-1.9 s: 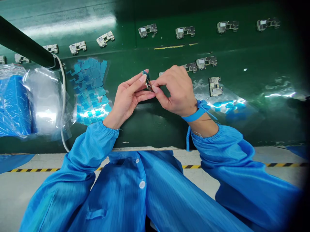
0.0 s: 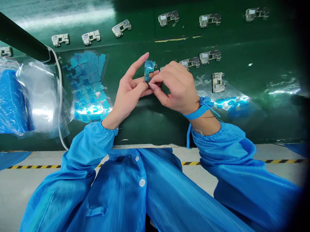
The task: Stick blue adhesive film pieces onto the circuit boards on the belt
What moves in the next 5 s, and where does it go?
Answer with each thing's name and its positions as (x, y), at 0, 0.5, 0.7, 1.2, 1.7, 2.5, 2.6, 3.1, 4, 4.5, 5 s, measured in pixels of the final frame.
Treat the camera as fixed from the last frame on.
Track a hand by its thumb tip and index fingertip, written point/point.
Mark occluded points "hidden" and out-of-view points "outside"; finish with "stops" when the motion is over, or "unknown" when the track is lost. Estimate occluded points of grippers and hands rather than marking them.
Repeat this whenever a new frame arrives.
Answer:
small silver circuit board: (150, 73) (150, 72) (150, 72) (149, 72) (146, 71) (144, 77) (144, 77) (151, 73) (152, 83) (146, 82) (150, 72)
blue adhesive film piece: (149, 70) (149, 69) (149, 68) (148, 69) (145, 69) (141, 73) (141, 72) (150, 73) (152, 89) (163, 83) (157, 78)
left hand: (151, 81)/(148, 54) (152, 82)/(147, 54) (150, 82)/(147, 52) (153, 79)/(146, 51) (151, 78)/(141, 49) (148, 81)/(137, 58) (148, 80)/(138, 56) (156, 81)/(147, 54) (158, 91)/(162, 79) (149, 88)/(156, 75) (159, 77)/(155, 83)
right hand: (153, 85)/(151, 86) (152, 84)/(151, 85) (154, 82)/(153, 84) (154, 82)/(152, 84) (150, 86)/(147, 82) (154, 81)/(152, 81) (152, 84)/(150, 82) (162, 77)/(157, 68) (158, 79)/(159, 81) (171, 69)/(170, 70) (174, 62)/(170, 64)

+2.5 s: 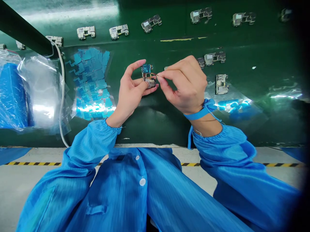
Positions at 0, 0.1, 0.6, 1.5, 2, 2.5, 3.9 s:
small silver circuit board: (148, 75) (148, 75) (156, 72) (158, 82) (151, 80) (156, 70) (150, 69)
blue adhesive film piece: (146, 71) (147, 70) (156, 72) (158, 88) (169, 82) (163, 77) (172, 58)
left hand: (153, 80)/(142, 56) (154, 79)/(143, 54) (162, 80)/(154, 52) (164, 90)/(168, 78) (154, 87)/(161, 74) (165, 76)/(160, 82) (158, 73)/(146, 52)
right hand: (160, 80)/(157, 80) (157, 82)/(155, 80) (169, 76)/(163, 66) (164, 77)/(165, 80) (179, 67)/(177, 69) (183, 60)/(178, 62) (174, 69)/(174, 73)

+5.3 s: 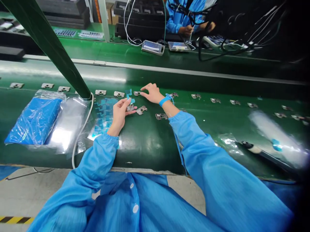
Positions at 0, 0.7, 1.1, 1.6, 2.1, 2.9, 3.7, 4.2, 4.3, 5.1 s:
small silver circuit board: (131, 108) (131, 110) (141, 114) (146, 114) (150, 116) stops
blue adhesive film piece: (130, 97) (132, 99) (149, 103) (150, 114) (162, 110) (152, 117) stops
small silver circuit board: (138, 93) hidden hidden (135, 106) stops
left hand: (132, 99)/(130, 103) (135, 101)/(133, 104) (146, 110)/(144, 105) (145, 108)/(149, 106) (153, 114)/(151, 107) (149, 110)/(151, 109) (150, 111)/(154, 110) stops
right hand: (140, 97)/(142, 95) (137, 100)/(140, 102) (148, 107)/(152, 109) (150, 118)/(153, 120) (163, 114)/(161, 117) (154, 121)/(155, 124) stops

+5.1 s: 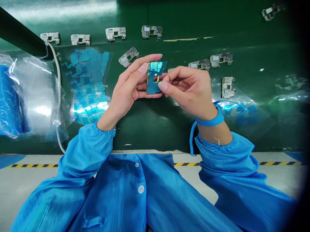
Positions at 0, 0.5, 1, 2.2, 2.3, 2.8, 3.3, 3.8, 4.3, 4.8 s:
left hand: (151, 62)/(162, 59) (151, 61)/(161, 59) (151, 64)/(163, 59) (159, 90)/(160, 58) (158, 90)/(161, 58) (149, 95)/(160, 59) (150, 94)/(160, 59) (158, 94)/(161, 58) (159, 92)/(160, 59) (160, 92)/(161, 59)

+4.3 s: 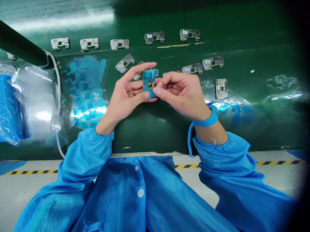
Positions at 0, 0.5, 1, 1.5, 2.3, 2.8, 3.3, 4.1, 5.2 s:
small silver circuit board: (150, 84) (151, 83) (148, 76) (146, 75) (146, 78) (150, 83) (137, 93) (146, 93) (142, 88)
blue adhesive film piece: (150, 84) (150, 84) (146, 78) (145, 77) (144, 76) (151, 71) (139, 75) (148, 73) (187, 55)
small silver circuit board: (155, 37) (155, 37) (155, 37) (155, 37) (155, 37) (155, 37) (187, 23) (253, 58) (253, 58)
left hand: (154, 96)/(153, 65) (154, 97)/(154, 66) (152, 92)/(145, 58) (146, 90)/(143, 56) (148, 81)/(148, 61) (154, 82)/(140, 79) (146, 81)/(135, 78) (156, 81)/(146, 81) (147, 80)/(143, 67)
right hand: (150, 91)/(159, 94) (151, 92)/(159, 94) (164, 73)/(164, 84) (151, 89)/(153, 82) (149, 86)/(152, 90) (160, 65)/(159, 68) (194, 16)/(195, 16) (164, 71)/(161, 76) (183, 66)/(186, 65)

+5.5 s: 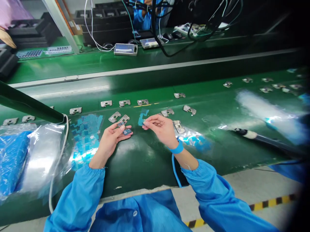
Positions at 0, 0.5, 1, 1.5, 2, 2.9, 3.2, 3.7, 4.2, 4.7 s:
small silver circuit board: (126, 131) (128, 129) (131, 132) (132, 134) stops
blue adhesive film piece: (143, 118) (139, 127) (133, 133) stops
left hand: (127, 126)/(125, 123) (132, 129)/(129, 121) (128, 127)/(131, 123) (126, 128)/(132, 124) (126, 128)/(133, 123) (124, 126)/(134, 123) (125, 127)/(134, 124) (131, 140)/(133, 124) stops
right hand: (143, 124)/(146, 123) (137, 133)/(140, 133) (134, 137)/(138, 138) (133, 138)/(138, 139) stops

